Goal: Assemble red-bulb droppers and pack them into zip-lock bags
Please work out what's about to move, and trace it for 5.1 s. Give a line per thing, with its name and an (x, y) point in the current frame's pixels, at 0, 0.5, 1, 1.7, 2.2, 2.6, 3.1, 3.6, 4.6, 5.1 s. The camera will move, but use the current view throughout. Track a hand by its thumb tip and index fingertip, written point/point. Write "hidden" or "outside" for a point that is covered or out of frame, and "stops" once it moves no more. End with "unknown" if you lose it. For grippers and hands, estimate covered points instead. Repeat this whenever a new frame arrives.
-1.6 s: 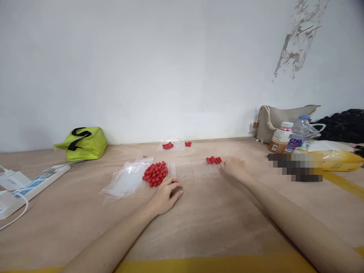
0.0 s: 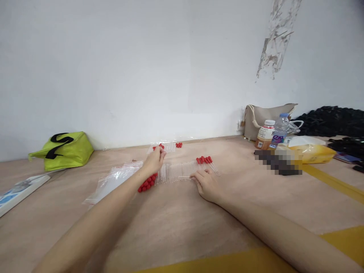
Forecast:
clear glass dropper tube: (187, 177) (180, 183) (180, 187) (180, 192) (180, 191) (212, 156) (209, 164) (210, 164) hidden hidden
red rubber bulb: (162, 150) (169, 186) (169, 188) (171, 193) (171, 192) (207, 151) (205, 158) (206, 158) (206, 158) hidden
left hand: (164, 155)/(163, 155) (172, 188)/(173, 190) (171, 189)/(173, 190) (174, 195)/(175, 197) (174, 193)/(176, 192) (173, 193)/(177, 189) (173, 193)/(176, 195) stops
right hand: (195, 178)/(191, 178) (187, 184)/(184, 186) (186, 187)/(183, 191) (185, 191)/(185, 195) (184, 192)/(187, 194) (212, 156)/(212, 155) (205, 164)/(210, 162) (208, 164)/(210, 164) (210, 164)/(210, 165) (204, 168)/(206, 172)

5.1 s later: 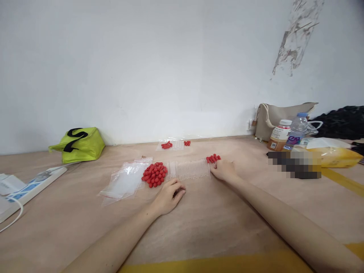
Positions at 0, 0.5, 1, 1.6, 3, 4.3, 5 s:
clear glass dropper tube: hidden hidden (205, 167) (190, 190) (192, 188) (191, 191) (223, 162)
red rubber bulb: hidden hidden hidden (164, 168) (180, 188) (180, 189) (218, 157)
left hand: (184, 190)/(186, 192) (184, 190)/(186, 192) (180, 187)/(181, 189) (171, 169)/(164, 172) (182, 191)/(185, 191) (181, 192)/(183, 188) (177, 195)/(178, 179)
right hand: (214, 167)/(216, 170) (213, 162)/(220, 169) (209, 168)/(214, 173) (194, 194)/(195, 187) (197, 190)/(193, 190) (196, 194)/(195, 195) (221, 163)/(222, 164)

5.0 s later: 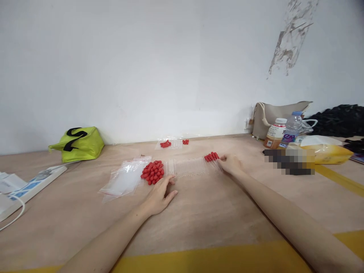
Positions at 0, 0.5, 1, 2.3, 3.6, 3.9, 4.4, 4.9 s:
clear glass dropper tube: hidden hidden hidden (197, 176) (191, 193) (189, 195) (204, 171) (218, 161)
red rubber bulb: hidden hidden (158, 178) (183, 191) (180, 196) (180, 197) (195, 163) (212, 155)
left hand: (175, 191)/(176, 176) (175, 191)/(177, 178) (165, 178)/(163, 178) (183, 190)/(186, 192) (186, 196)/(186, 198) (185, 196)/(185, 198) (177, 194)/(180, 182) (178, 196)/(183, 193)
right hand: (218, 160)/(219, 162) (209, 163)/(212, 167) (206, 165)/(206, 165) (203, 179)/(201, 181) (198, 192)/(198, 196) (194, 192)/(197, 198) (207, 171)/(206, 175) (214, 159)/(217, 165)

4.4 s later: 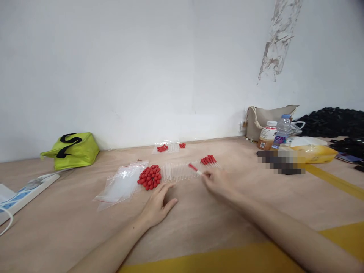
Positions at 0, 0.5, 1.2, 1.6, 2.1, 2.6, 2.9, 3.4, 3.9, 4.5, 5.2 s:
clear glass dropper tube: (201, 174) (214, 164) hidden hidden hidden hidden hidden hidden hidden hidden hidden
red rubber bulb: (192, 167) (209, 158) hidden hidden hidden hidden hidden hidden hidden hidden hidden
clear glass dropper tube: hidden hidden hidden hidden (198, 179) (200, 183) (198, 186) (188, 176) (184, 183) (184, 186) (186, 190)
red rubber bulb: hidden hidden hidden hidden hidden (157, 161) (158, 158) (170, 182) (173, 185) (174, 187) (175, 192)
left hand: (175, 199)/(178, 186) (176, 200)/(181, 197) (174, 203)/(180, 197) (175, 203)/(180, 197) (156, 161)/(157, 163) (156, 166)/(158, 166) (161, 162)/(160, 161) (172, 184)/(169, 182) (174, 187)/(177, 185) (178, 188)/(179, 189) (181, 193)/(181, 195)
right hand: (204, 174)/(204, 178) (211, 162)/(214, 168) (202, 166)/(204, 169) (203, 167)/(202, 167) (205, 181)/(205, 183) (207, 185)/(202, 183) (206, 187)/(202, 187) (196, 179)/(190, 178) (191, 184)/(188, 184) (190, 187)/(188, 189) (191, 189)/(189, 193)

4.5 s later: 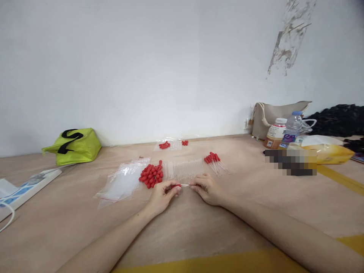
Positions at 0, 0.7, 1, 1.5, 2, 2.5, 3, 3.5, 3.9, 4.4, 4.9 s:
clear glass dropper tube: (187, 185) (189, 189) (189, 193) (193, 180) (216, 160) hidden hidden hidden hidden hidden hidden
red rubber bulb: (177, 186) (177, 191) (179, 195) (182, 177) (210, 154) (211, 154) hidden hidden hidden hidden hidden
clear glass dropper tube: hidden hidden hidden hidden hidden hidden hidden hidden (205, 163) (187, 184) (188, 190)
red rubber bulb: hidden hidden hidden hidden hidden hidden hidden hidden (172, 172) (175, 186) (179, 191)
left hand: (180, 187)/(182, 188) (184, 192)/(183, 194) (185, 196)/(185, 198) (177, 191)/(178, 176) (179, 192)/(181, 191) (178, 192)/(181, 191) (161, 167)/(160, 170) (165, 156)/(163, 154) (176, 174)/(174, 173) (179, 189)/(181, 185) (180, 191)/(184, 192)
right hand: (193, 186)/(190, 188) (194, 188)/(192, 192) (193, 192)/(195, 197) (197, 181)/(197, 183) (214, 159)/(214, 161) (210, 160)/(212, 162) (204, 164)/(204, 164) (203, 164)/(204, 163) (204, 163)/(203, 164) (194, 187)/(190, 187) (194, 190)/(188, 190)

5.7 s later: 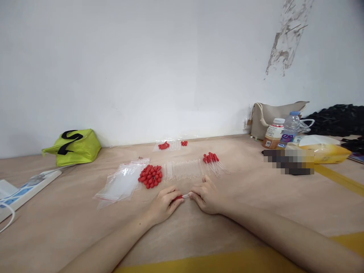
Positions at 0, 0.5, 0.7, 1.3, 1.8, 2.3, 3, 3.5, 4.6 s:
clear glass dropper tube: (187, 196) (193, 186) (212, 155) hidden hidden hidden hidden hidden hidden
red rubber bulb: (179, 197) (184, 182) (207, 150) (208, 156) hidden hidden hidden hidden hidden
clear glass dropper tube: hidden hidden hidden hidden hidden (201, 170) (198, 179) (196, 177) (190, 185)
left hand: (183, 198)/(184, 202) (178, 194)/(179, 181) (178, 194)/(179, 191) (178, 194)/(180, 192) (178, 194)/(180, 192) (152, 167)/(149, 171) (150, 164)/(147, 167) (182, 181)/(181, 177) (182, 187)/(185, 190)
right hand: (191, 193)/(195, 199) (198, 187)/(199, 191) (211, 159)/(211, 162) (210, 162)/(209, 161) (204, 166)/(204, 165) (202, 171)/(202, 172) (203, 181)/(204, 183) (203, 180)/(199, 178) (198, 188)/(195, 189)

